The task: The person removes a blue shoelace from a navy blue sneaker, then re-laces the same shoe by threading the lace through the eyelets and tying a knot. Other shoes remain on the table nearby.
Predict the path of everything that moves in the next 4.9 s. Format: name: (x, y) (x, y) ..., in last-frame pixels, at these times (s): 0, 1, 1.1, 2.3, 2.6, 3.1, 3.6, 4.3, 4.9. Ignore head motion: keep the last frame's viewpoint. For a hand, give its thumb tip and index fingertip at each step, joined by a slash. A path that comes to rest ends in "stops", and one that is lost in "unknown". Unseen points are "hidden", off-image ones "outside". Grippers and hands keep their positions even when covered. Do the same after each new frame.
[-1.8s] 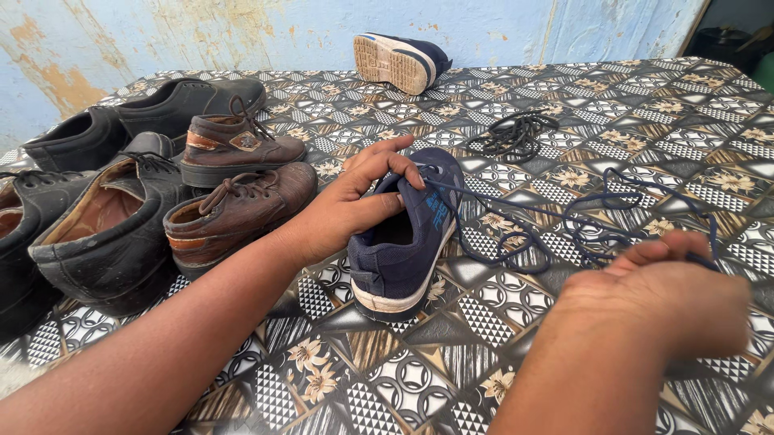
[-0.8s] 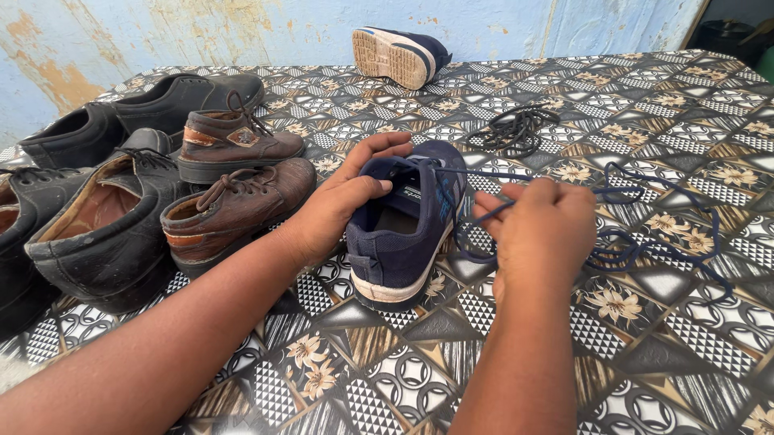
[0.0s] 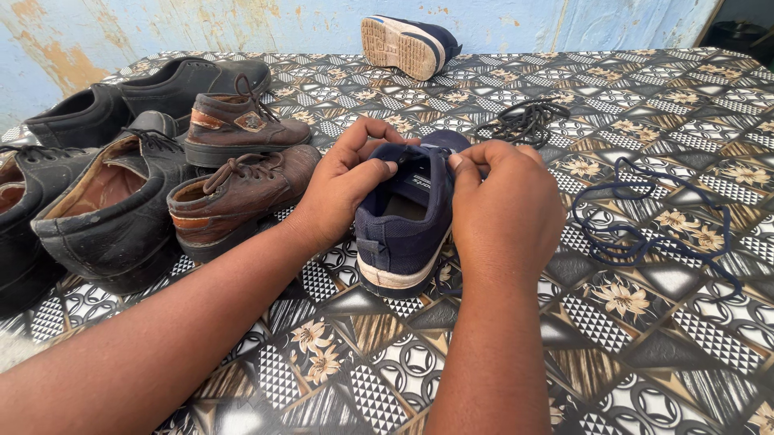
navy blue sneaker: (408, 215) (404, 213) (403, 214) (405, 208) (406, 209) (403, 211) (384, 219) (377, 224) (376, 220)
blue shoelace: (445, 275) (449, 159) (432, 150) (475, 242) (463, 237) (454, 221) (497, 222) (498, 233) (495, 236)
left hand: (389, 165)/(400, 139) (387, 160)/(419, 145) (386, 159)/(422, 148) (374, 143)/(413, 142) (377, 142)/(414, 143) (376, 138)/(413, 148) (377, 142)/(401, 147) (377, 139)/(386, 155) (383, 149)/(396, 152)
right hand: (459, 164)/(467, 172) (427, 147)/(455, 161) (446, 151)/(452, 167) (555, 203)/(563, 207) (504, 204)/(514, 209) (518, 158)/(526, 141) (417, 139)/(421, 111) (407, 167)/(414, 161) (412, 152)/(418, 163)

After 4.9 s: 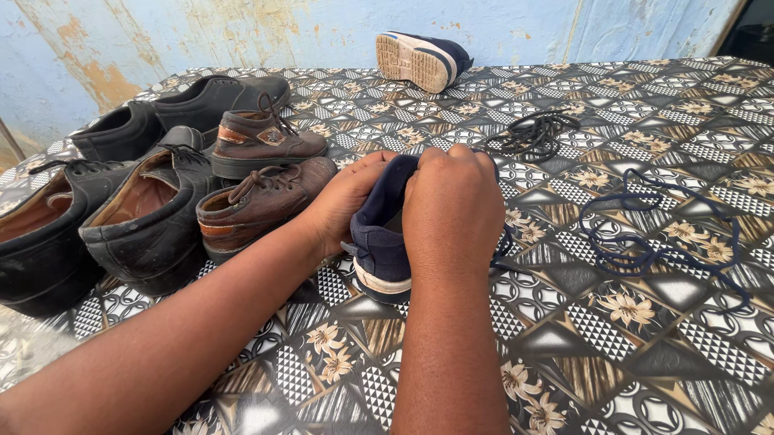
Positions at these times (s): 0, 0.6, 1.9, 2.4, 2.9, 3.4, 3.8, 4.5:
navy blue sneaker: (389, 230) (401, 225) (419, 222) stops
blue shoelace: (503, 245) (435, 281) (402, 170) (380, 162) (402, 169) (392, 153) (391, 171) (413, 150)
left hand: (396, 163)/(408, 165) (387, 158)/(396, 163) (405, 173)/(415, 162) (360, 149)/(350, 125) (406, 174)/(415, 160) (379, 155)/(375, 121) (400, 170)/(405, 167) (411, 172)/(423, 145)
right hand: (423, 166)/(429, 175) (421, 145)/(454, 153) (454, 160)/(469, 168) (469, 157)/(479, 168) (467, 159)/(475, 170) (469, 157)/(479, 169) stops

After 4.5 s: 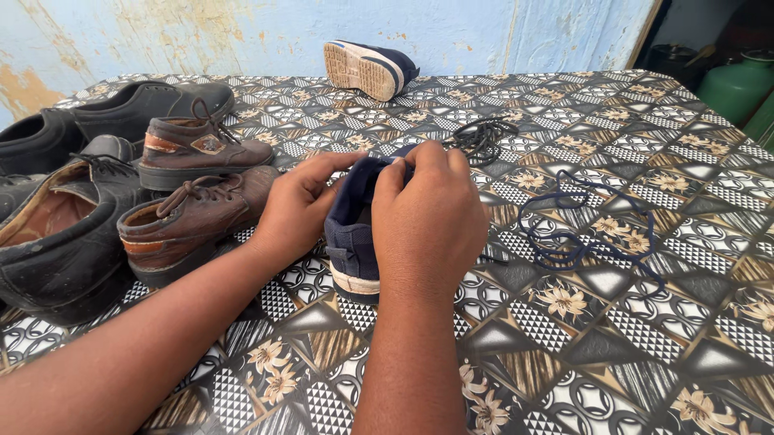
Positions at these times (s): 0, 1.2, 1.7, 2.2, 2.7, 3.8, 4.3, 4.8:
navy blue sneaker: (360, 231) (383, 227) (384, 226) (383, 226) (369, 232) (358, 235) stops
blue shoelace: (358, 160) (445, 237) (451, 201) (477, 197) (287, 180) (333, 199) hidden hidden
left hand: (351, 181)/(361, 154) (346, 189)/(358, 188) (345, 189)/(359, 190) (346, 192)/(360, 192) (346, 194)/(358, 192) (327, 165)/(342, 157) (349, 166)/(364, 169) (335, 164)/(343, 179)
right hand: (401, 160)/(414, 171) (501, 253)/(502, 256) (493, 204)/(503, 209) (577, 176)/(686, 177) (421, 139)/(450, 103) (398, 156)/(403, 138) (394, 156)/(386, 146) (376, 174)/(379, 169)

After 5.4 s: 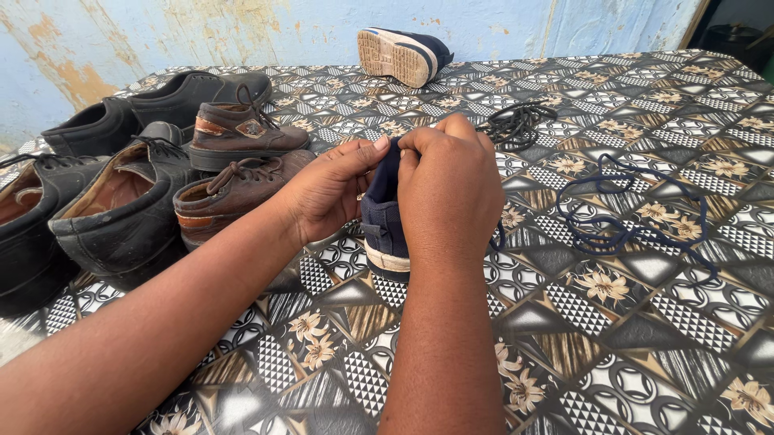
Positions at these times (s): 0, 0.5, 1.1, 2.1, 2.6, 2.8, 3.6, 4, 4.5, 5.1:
navy blue sneaker: (385, 213) (382, 216) (378, 215) (415, 201) (415, 198) (418, 195) (395, 209) (389, 210) stops
blue shoelace: (498, 237) (504, 229) (362, 186) (341, 141) (348, 158) (347, 159) (355, 175) (347, 163) (358, 148) (341, 192)
left hand: (380, 138)/(385, 160) (384, 148)/(397, 153) (379, 144)/(392, 149) (326, 135)/(356, 135) (373, 154)/(385, 144) (373, 153)/(383, 144) (346, 176)/(358, 176) (378, 153)/(389, 141) (343, 147)/(346, 137) (368, 151)/(360, 161)
right hand: (405, 153)/(406, 151) (402, 151)/(406, 148) (403, 129)/(404, 128) (366, 150)/(372, 152) (375, 147)/(380, 145) (382, 140)/(388, 134) (442, 126)/(453, 150) (442, 132)/(451, 154) (420, 160)/(451, 149) (423, 156)/(450, 148)

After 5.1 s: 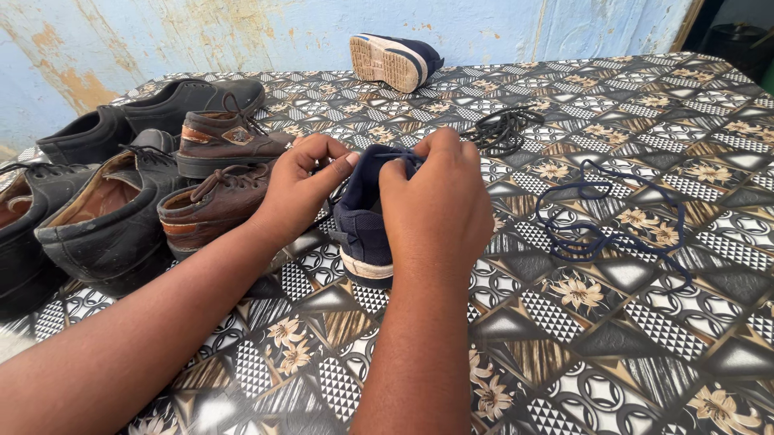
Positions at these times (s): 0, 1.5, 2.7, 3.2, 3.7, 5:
blue shoelace: (329, 199) (317, 133) (341, 191) (359, 143) (371, 135) (403, 148)
left hand: (352, 160)/(345, 170) (248, 107)/(232, 96) (317, 161)/(350, 158) (326, 156)/(337, 160) (343, 153)/(350, 142) (382, 159)/(387, 152)
right hand: (400, 166)/(427, 157) (410, 165)/(441, 139) (397, 150)/(416, 103) (391, 149)/(396, 147) (407, 140)/(404, 130) (414, 157)/(418, 153)

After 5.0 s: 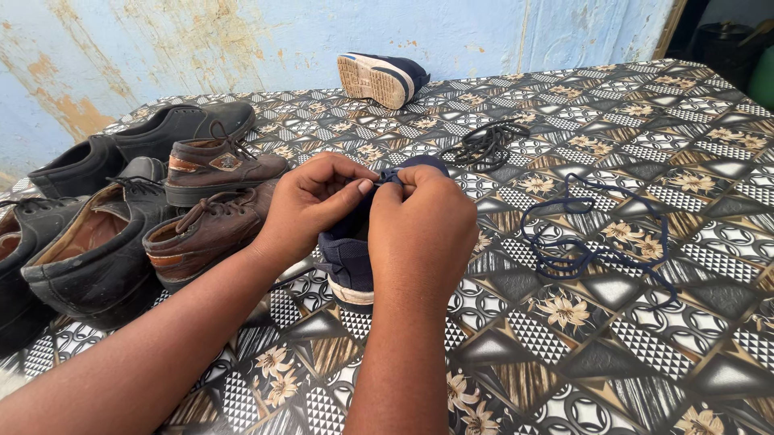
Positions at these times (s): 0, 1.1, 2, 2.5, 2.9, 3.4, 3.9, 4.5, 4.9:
navy blue sneaker: (358, 242) (357, 247) (368, 243) (364, 243) (366, 244) (367, 245) (379, 243) (385, 237) (361, 243)
blue shoelace: (385, 176) (384, 180) (391, 179) (388, 179) (392, 182) (395, 183) (430, 183) (476, 204) (480, 205)
left hand: (364, 188)/(370, 180) (369, 193)/(375, 189) (370, 192)/(371, 188) (369, 194)/(370, 189) (368, 196)/(374, 186) (368, 195)/(373, 190) (372, 200)/(375, 182) (364, 189)/(373, 176) (350, 179)/(366, 173)
right hand: (395, 187)/(400, 181) (383, 193)/(394, 182) (395, 193)/(395, 200) (393, 193)/(394, 202) (401, 193)/(405, 200) (403, 193)/(410, 201) (470, 181)/(469, 185) (671, 271)/(667, 254) (395, 181)/(399, 170)

